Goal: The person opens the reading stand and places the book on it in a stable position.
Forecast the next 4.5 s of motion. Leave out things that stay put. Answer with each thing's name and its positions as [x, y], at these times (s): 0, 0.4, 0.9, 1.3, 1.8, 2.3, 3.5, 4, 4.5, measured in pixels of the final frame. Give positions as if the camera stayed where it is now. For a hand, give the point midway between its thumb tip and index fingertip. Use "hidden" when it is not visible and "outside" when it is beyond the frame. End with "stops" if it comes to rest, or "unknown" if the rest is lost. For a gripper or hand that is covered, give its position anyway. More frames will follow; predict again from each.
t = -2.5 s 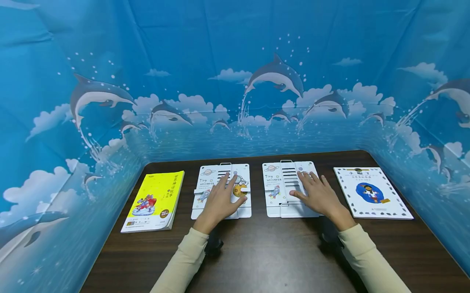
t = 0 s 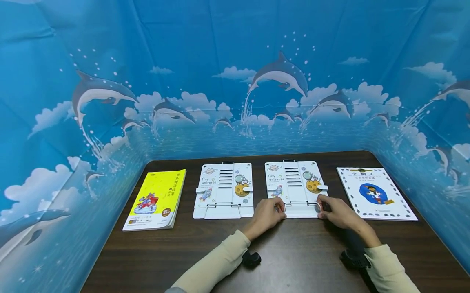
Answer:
left hand: [279, 214] [279, 214] [278, 212] [271, 189] [265, 180] [260, 183] [265, 172] [266, 167] [264, 160]
right hand: [313, 212] [313, 213] [313, 213] [315, 189] [319, 177] [317, 180] [321, 166] [325, 167] [323, 180]

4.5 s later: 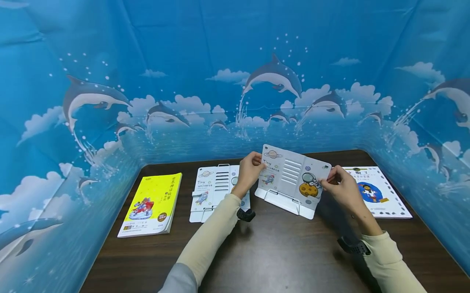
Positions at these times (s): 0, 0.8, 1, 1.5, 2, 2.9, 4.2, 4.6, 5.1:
white metal reading stand with space cartoons: [292, 181] [272, 185] [270, 184] [269, 183] [270, 182] [271, 183] [276, 180] [282, 174] [287, 170]
left hand: [260, 161] [255, 151] [255, 149] [255, 150] [255, 176] [265, 189] [264, 188] [260, 178] [257, 165]
right hand: [319, 180] [273, 200] [265, 199] [264, 198] [264, 199] [273, 162] [273, 140] [290, 138] [306, 142]

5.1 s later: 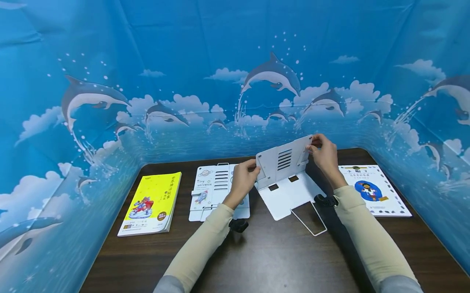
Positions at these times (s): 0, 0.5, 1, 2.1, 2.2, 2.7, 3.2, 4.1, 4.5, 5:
right hand: [305, 141] [312, 147] [313, 149] [292, 233] [292, 235] [295, 236] [294, 229] [291, 199] [293, 195] [293, 195]

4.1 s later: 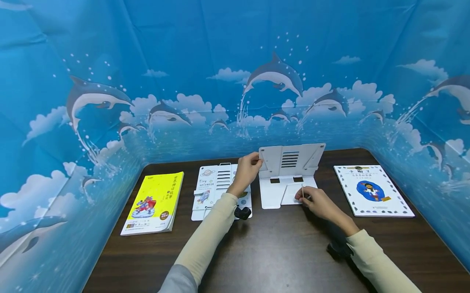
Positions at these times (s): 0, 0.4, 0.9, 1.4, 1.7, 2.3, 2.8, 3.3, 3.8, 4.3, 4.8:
left hand: [259, 158] [259, 159] [259, 168] [259, 172] [259, 172] [258, 172] [262, 178] [271, 189] [286, 196] [301, 200] [304, 201]
right hand: [293, 199] [295, 195] [295, 195] [295, 196] [305, 184] [323, 164] [321, 157] [308, 148] [296, 144] [281, 146] [277, 147]

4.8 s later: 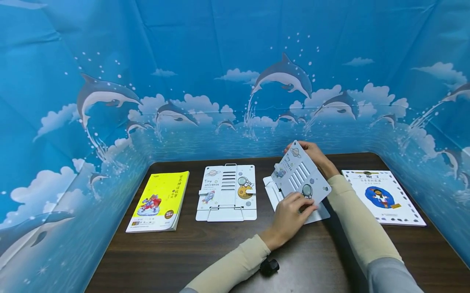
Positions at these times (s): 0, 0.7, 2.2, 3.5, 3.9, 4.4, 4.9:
left hand: [311, 205] [283, 174] [281, 157] [269, 163] [265, 165] stops
right hand: [284, 149] [308, 158] [307, 197] [327, 184] [325, 171] [319, 161] [320, 162]

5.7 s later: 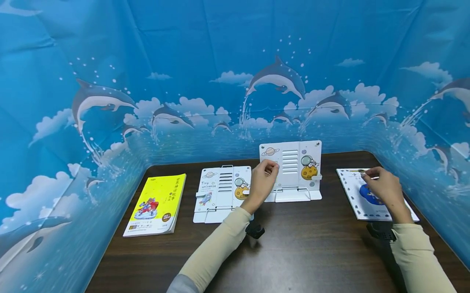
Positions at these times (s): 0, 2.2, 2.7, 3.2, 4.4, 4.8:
white picture book with blue circle on cover: [374, 194] [359, 212] [360, 211] [359, 207] [325, 178] [313, 170]
left hand: [273, 166] [330, 213] [329, 214] [326, 210] [296, 180] [285, 173]

